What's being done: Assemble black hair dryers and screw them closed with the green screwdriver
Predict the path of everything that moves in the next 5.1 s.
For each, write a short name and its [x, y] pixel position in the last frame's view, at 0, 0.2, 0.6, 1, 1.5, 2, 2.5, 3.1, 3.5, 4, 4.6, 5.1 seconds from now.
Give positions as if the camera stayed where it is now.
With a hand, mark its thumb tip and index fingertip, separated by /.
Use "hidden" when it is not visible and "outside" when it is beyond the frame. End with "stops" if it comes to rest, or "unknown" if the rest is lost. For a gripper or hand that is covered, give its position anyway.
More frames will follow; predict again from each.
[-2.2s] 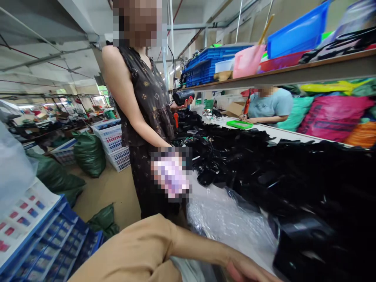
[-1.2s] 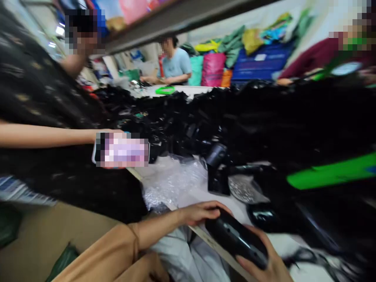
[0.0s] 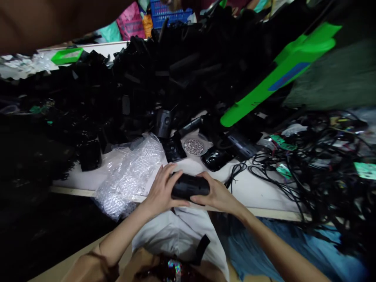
black hair dryer housing with cord: [190, 186] [196, 190] [196, 187] [196, 186] [197, 187] [199, 188] [196, 186] [193, 181] stops
left hand: [190, 203]/[184, 173] [189, 202]/[197, 176] [192, 198]/[200, 174] [192, 196]/[202, 173] [196, 200]/[206, 176] [193, 198]/[206, 176] [188, 194]/[204, 172] [190, 146]/[192, 145] [194, 143]/[191, 145] [171, 161]/[171, 162] [178, 179]/[175, 179] [181, 180]/[182, 179]
right hand: [193, 196]/[196, 179] [192, 190]/[195, 182] [219, 184]/[211, 181] [212, 183]/[206, 184] [202, 206]/[206, 177] [205, 210]/[207, 174] [197, 192]/[200, 179] [199, 143]/[197, 146] [191, 147]/[193, 145] [198, 163]/[192, 165] [200, 167]/[188, 164] [191, 184]/[192, 164]

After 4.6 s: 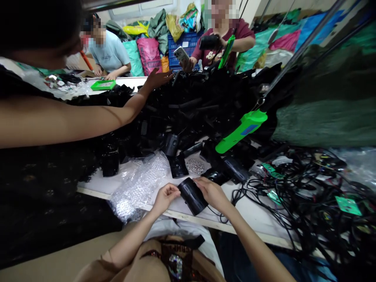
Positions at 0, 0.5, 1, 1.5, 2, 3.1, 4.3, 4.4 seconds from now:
black hair dryer housing shell: [236, 169] [236, 169] [236, 169] [236, 169] [236, 169] [236, 169] [249, 184] [234, 183]
left hand: [181, 191]/[178, 191] [183, 192]/[185, 192] [183, 190]/[184, 191] [181, 188]/[183, 187] [178, 187]/[179, 186] [182, 187]/[184, 185] [185, 201]/[186, 195] [186, 202]/[187, 196]
right hand: [199, 184]/[190, 180] [191, 197]/[193, 181] [191, 195]/[194, 179] [191, 195]/[194, 179] [191, 196]/[195, 180] [234, 182]/[240, 171] [253, 202]/[269, 191] [241, 202]/[254, 188]

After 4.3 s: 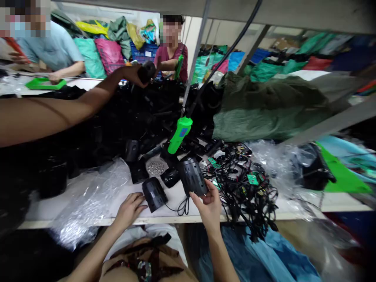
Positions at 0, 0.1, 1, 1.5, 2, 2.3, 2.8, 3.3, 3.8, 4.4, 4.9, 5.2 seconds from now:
black hair dryer housing shell: [193, 177] [182, 178] [131, 170] [130, 164] [158, 165] [165, 172] [145, 168] [135, 169] [131, 169] [134, 170] [136, 166] [138, 167]
left hand: [146, 205]/[147, 198] [147, 206]/[148, 200] [149, 210]/[147, 201] [149, 208]/[148, 201] [147, 204]/[148, 201] [146, 201]/[148, 202] [145, 203]/[147, 204] [119, 179]/[123, 164] [119, 180]/[126, 164] [121, 175]/[130, 162] [123, 186]/[127, 185] [132, 189]/[138, 172]
right hand: [193, 191]/[204, 179] [184, 193]/[194, 179] [131, 186]/[140, 166] [129, 176]/[139, 158] [155, 181]/[168, 167] [161, 186]/[174, 173] [140, 185]/[154, 170] [129, 186]/[143, 168] [127, 185]/[140, 170] [130, 185]/[139, 168] [134, 181]/[142, 164] [136, 182]/[142, 166]

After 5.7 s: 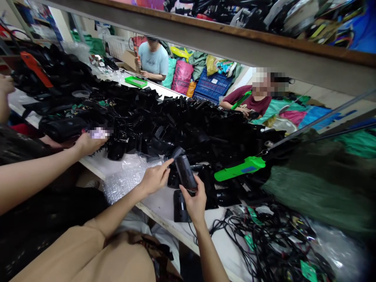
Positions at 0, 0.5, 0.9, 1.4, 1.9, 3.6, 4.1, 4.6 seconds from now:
black hair dryer housing shell: [186, 172] [181, 170] [168, 174] [149, 180] [140, 146] [135, 134] [136, 135] [142, 135]
left hand: [168, 170]/[172, 160] [169, 171]/[167, 165] [162, 174]/[167, 173] [141, 178]/[148, 177] [135, 144]/[138, 142] [106, 134]/[121, 131] [106, 148]/[111, 150] [108, 148]/[113, 146]
right hand: [183, 186]/[192, 175] [179, 183]/[188, 173] [170, 186]/[174, 177] [150, 192]/[152, 186] [141, 154]/[144, 152] [132, 140]/[139, 138] [133, 141]/[139, 138] [137, 141]/[146, 140]

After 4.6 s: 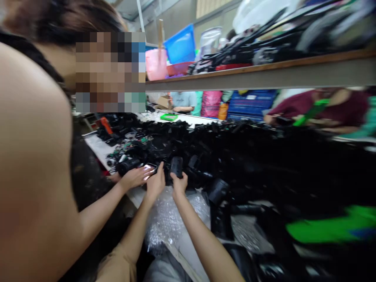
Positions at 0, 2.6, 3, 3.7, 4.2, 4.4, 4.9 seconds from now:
black hair dryer housing with cord: [240, 262] hidden [244, 274] [243, 274] [239, 270] [245, 271] [245, 277]
black hair dryer housing shell: [176, 167] hidden hidden hidden outside outside outside
left hand: [147, 180]/[151, 177] [206, 241]/[206, 241] [229, 247]/[229, 248] [232, 256]/[237, 251] [219, 258]/[229, 243] [217, 256]/[224, 239] [210, 243]/[212, 226]

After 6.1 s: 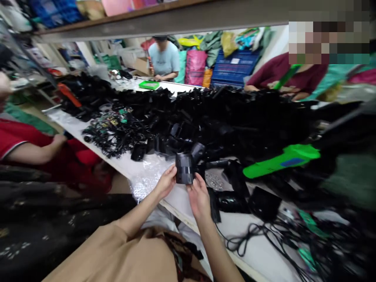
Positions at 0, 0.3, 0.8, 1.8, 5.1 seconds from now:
black hair dryer housing shell: [184, 168] [174, 165] [166, 160] [170, 159] hidden
left hand: [179, 168]/[182, 165] [168, 163]/[172, 159] [160, 159]/[162, 156] [163, 161]/[164, 154] [170, 167]/[171, 167]
right hand: [195, 179]/[196, 174] [183, 173]/[184, 168] [168, 171]/[175, 164] [177, 169]/[180, 165] unknown

